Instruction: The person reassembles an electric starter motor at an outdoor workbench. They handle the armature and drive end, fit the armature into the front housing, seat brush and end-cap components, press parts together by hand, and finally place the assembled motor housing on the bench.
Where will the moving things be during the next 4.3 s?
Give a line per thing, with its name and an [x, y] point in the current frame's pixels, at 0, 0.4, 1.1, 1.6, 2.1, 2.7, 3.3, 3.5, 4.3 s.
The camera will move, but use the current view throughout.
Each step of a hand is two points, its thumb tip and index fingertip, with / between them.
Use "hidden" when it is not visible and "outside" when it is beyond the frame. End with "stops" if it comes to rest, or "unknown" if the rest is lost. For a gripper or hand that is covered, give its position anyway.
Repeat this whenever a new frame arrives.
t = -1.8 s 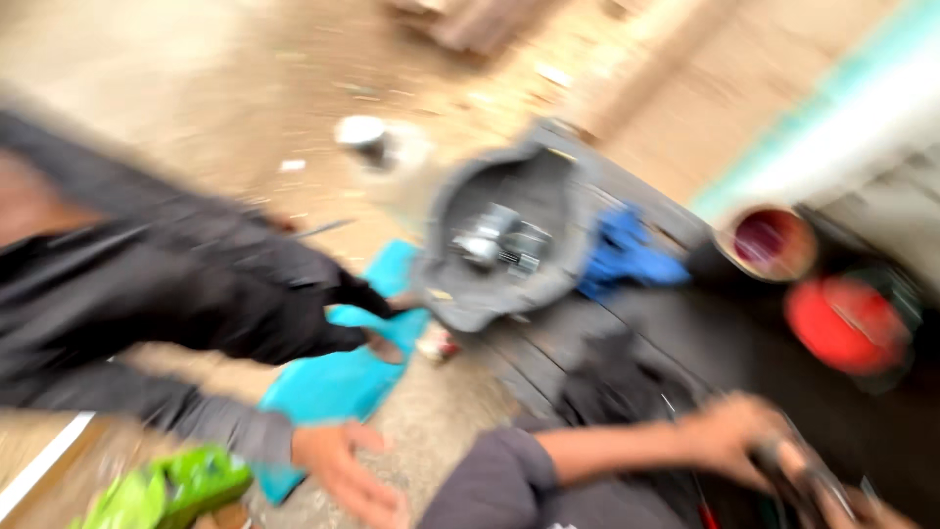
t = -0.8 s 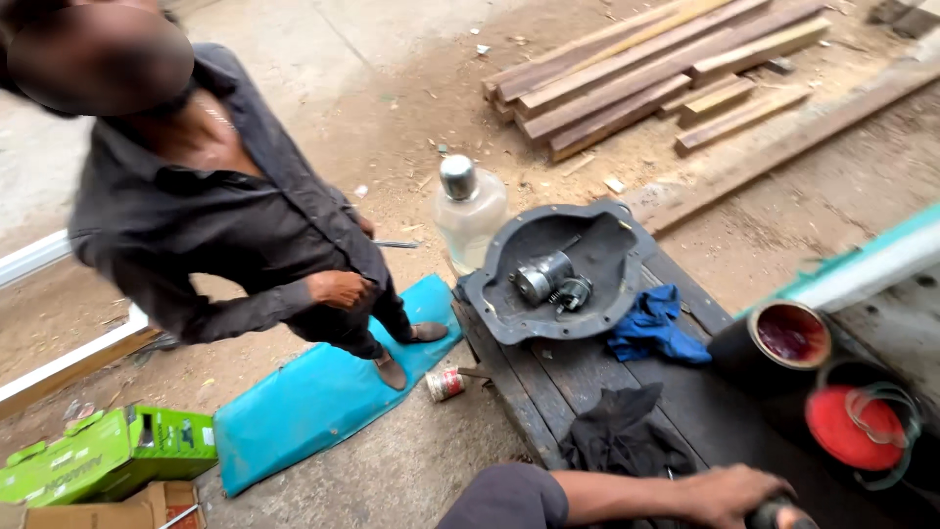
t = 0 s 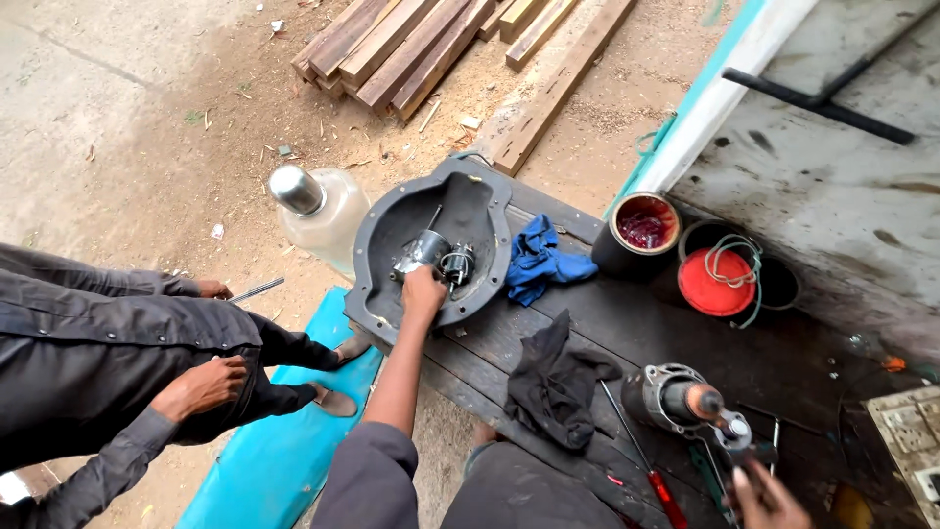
left hand: [442, 280]/[438, 273] [446, 280]/[448, 273] [419, 293]/[416, 293] [735, 455]/[758, 437] [734, 436]/[742, 433] [729, 440]/[730, 431] [744, 457]/[757, 432] [752, 461]/[756, 427] [724, 444]/[689, 353]
right hand: [741, 473]/[751, 462] [689, 470]/[698, 446] outside outside outside outside outside [785, 506]/[770, 480] [755, 443]/[762, 423]

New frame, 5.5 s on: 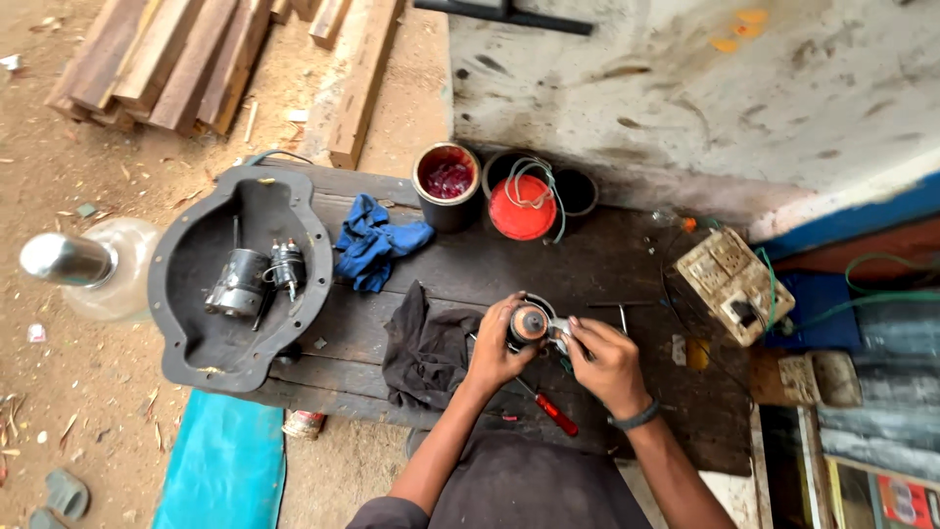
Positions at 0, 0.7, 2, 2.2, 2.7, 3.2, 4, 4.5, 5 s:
small metal coil spring: hidden [615, 346] hidden hidden hidden hidden [619, 355] [528, 359] [382, 365]
left hand: [538, 343]/[523, 303] [538, 350]/[516, 300] [450, 431]/[422, 391] [452, 435]/[425, 393] [461, 439]/[436, 394] [467, 434]/[447, 392] [262, 307]/[248, 303] [313, 256]/[280, 246] [259, 263]/[278, 251]
right hand: [570, 341]/[570, 324] [626, 343]/[622, 331] [569, 329]/[563, 322] [568, 331]/[559, 328] [570, 330]/[562, 328] [570, 330]/[561, 327] [631, 331]/[612, 329] [549, 426]/[561, 421] [388, 381]/[397, 357]

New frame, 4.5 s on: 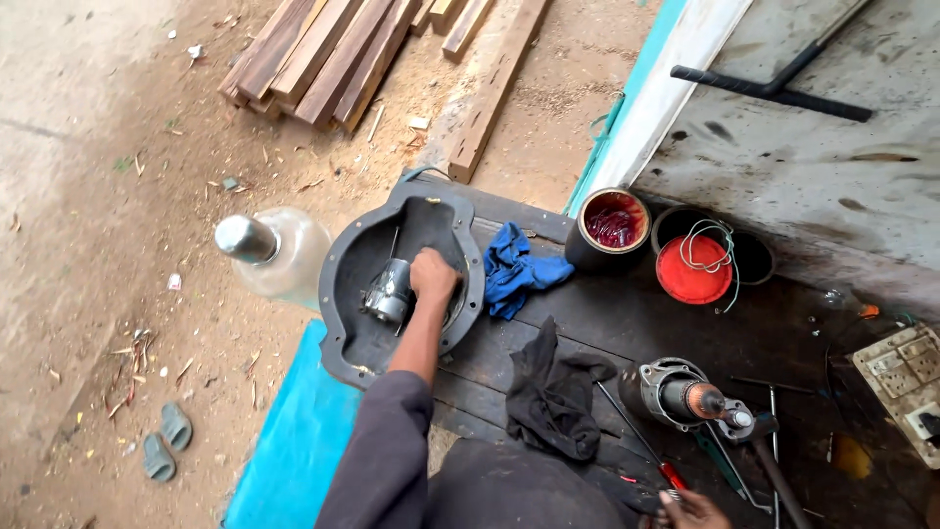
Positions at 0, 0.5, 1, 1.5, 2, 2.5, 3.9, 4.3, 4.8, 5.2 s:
black cylindrical solenoid: [453, 286] [469, 294] [572, 371] [587, 385] [603, 393] [619, 406] [788, 449] [783, 438] [773, 388] [756, 390]
small metal coil spring: [693, 433] [569, 416] [592, 391] [606, 404] [630, 411] [646, 427] [789, 478] hidden hidden hidden
left hand: [459, 269]/[430, 255] [451, 285]/[463, 273] [553, 350]/[580, 352] [573, 368]/[598, 369] [593, 377]/[611, 373] [605, 385]/[628, 393] [812, 429]/[781, 415] [816, 429]/[764, 412] [830, 415]/[759, 377] [786, 414]/[746, 366]
right hand: [663, 491]/[675, 489] [574, 435]/[587, 412] [595, 415]/[612, 395] [629, 446]/[619, 406] [638, 426]/[661, 420] [646, 442]/[685, 437] outside/[851, 511] [795, 488]/[812, 416] [797, 435]/[811, 381] [763, 404]/[761, 362]

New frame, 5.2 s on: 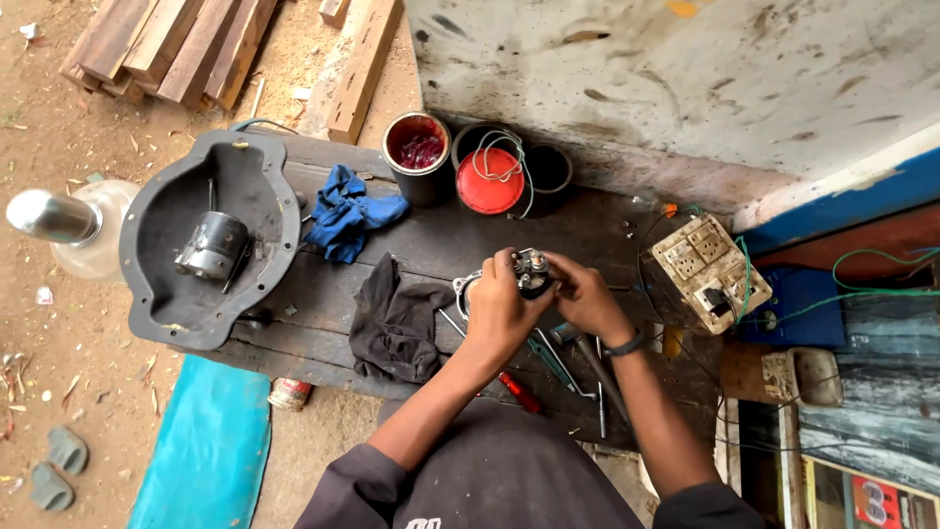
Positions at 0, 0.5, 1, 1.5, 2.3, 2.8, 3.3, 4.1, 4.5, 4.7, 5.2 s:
starter armature with silver drive housing: [472, 295] [472, 295] [472, 295] [472, 295] [472, 295] [490, 295] [498, 293] [505, 293] [516, 292] [524, 273] [494, 319]
black cylindrical solenoid: [530, 273] [539, 293] [537, 302] [545, 294] [552, 294] [539, 306] [551, 302] [555, 308] [564, 310] [575, 283] [549, 297]
left hand: [551, 288]/[512, 250] [558, 311]/[522, 272] [555, 323]/[524, 277] [556, 316]/[528, 274] [519, 345]/[534, 275] [507, 328]/[483, 262] [520, 310]/[493, 269] [510, 312]/[496, 265] [519, 309]/[504, 271] [528, 286]/[510, 260] [503, 295]/[477, 310]
right hand: [552, 290]/[541, 250] [545, 300]/[530, 261] [552, 299]/[531, 268] [555, 294]/[535, 271] [539, 319]/[550, 237] [532, 323]/[531, 280] [534, 320]/[538, 281] [533, 323]/[555, 286] [540, 315]/[569, 280] [552, 297]/[580, 262] [542, 291]/[552, 278]

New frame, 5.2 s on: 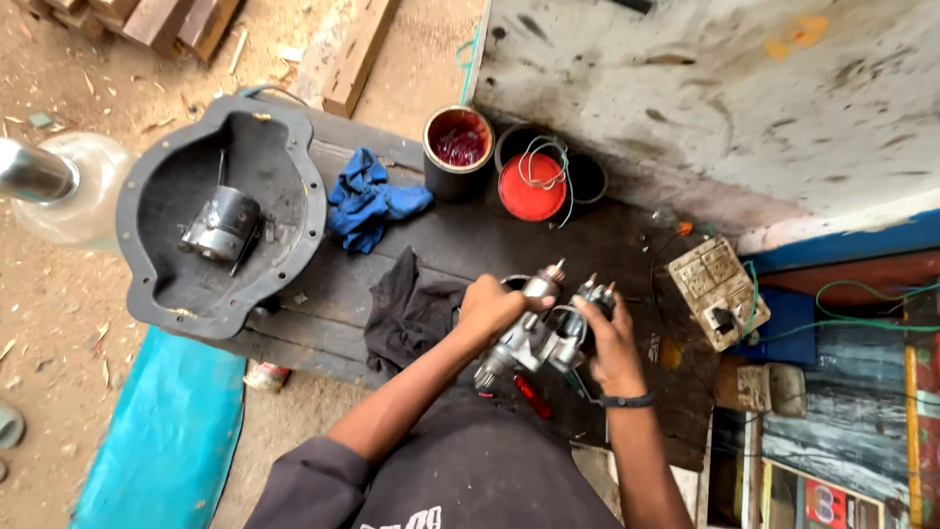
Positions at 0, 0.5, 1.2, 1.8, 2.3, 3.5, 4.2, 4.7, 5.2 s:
starter armature with silver drive housing: [526, 326] [516, 376] [535, 384] [529, 289] [521, 302] [531, 297] [529, 300] [521, 299] [523, 290]
black cylindrical solenoid: [586, 310] [570, 371] [605, 412] [586, 302] [577, 315] [580, 315] [574, 320] [571, 320] [577, 310]
hammer with blue-marked head: hidden hidden hidden hidden hidden [613, 361] [625, 400] [615, 402] [661, 402]
left hand: [546, 306]/[512, 316] [528, 360]/[510, 356] [548, 398]/[538, 379] [529, 310]/[528, 270] [525, 318]/[522, 280] [593, 339]/[580, 290] [585, 346]/[561, 272] stops
right hand: [581, 303]/[589, 291] [574, 350]/[578, 339] [592, 416]/[606, 387] [572, 300]/[584, 284] [561, 312]/[572, 294] [601, 369]/[632, 342] [610, 426]/[612, 437] [592, 437]/[594, 446] [623, 439]/[621, 451]

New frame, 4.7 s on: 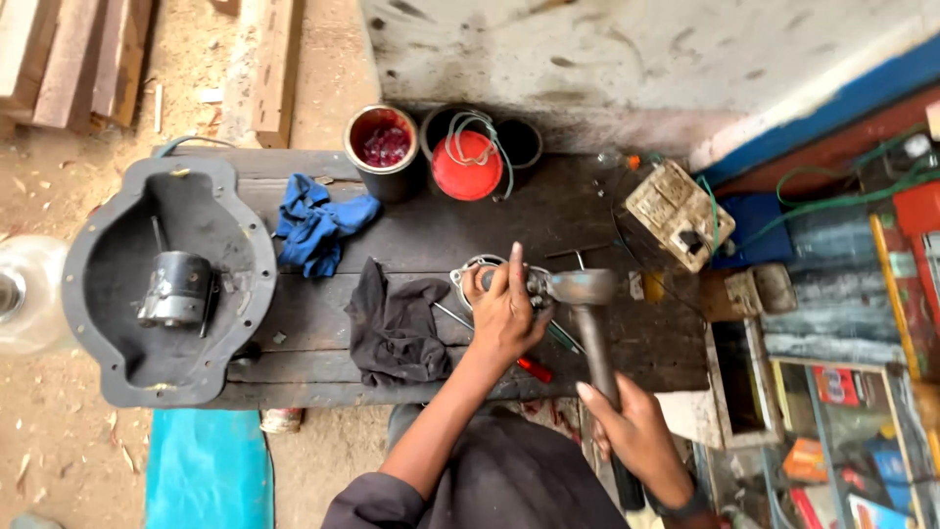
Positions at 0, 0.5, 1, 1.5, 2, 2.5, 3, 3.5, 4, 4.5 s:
starter armature with silver drive housing: [482, 282] [483, 273] [488, 277] [516, 281] [542, 273] [530, 260] [532, 255] [504, 259] [508, 253] [498, 255]
black cylindrical solenoid: [535, 288] [538, 277] [534, 283] [542, 287] [559, 284] [544, 272] [546, 276] [520, 287] [537, 283] [533, 287]
hammer with blue-marked head: [596, 353] [637, 341] [614, 362] [607, 395] [603, 388] [644, 355] [651, 321] stops
left hand: [551, 311]/[511, 247] [552, 306]/[518, 244] [537, 308]/[521, 243] [529, 304]/[524, 273] [552, 299]/[553, 268] [540, 296]/[548, 260] [545, 299]/[555, 259] [539, 298]/[548, 258] [540, 298]/[552, 257] [543, 297]/[555, 267]
right hand: [583, 392]/[588, 400] [609, 386]/[612, 397] [596, 393]/[596, 400] [589, 403]/[591, 416] [588, 405]/[590, 417] [631, 373]/[636, 383] [590, 313]/[595, 284] [517, 303]/[517, 272] [529, 299]/[531, 269] [525, 314]/[520, 277]

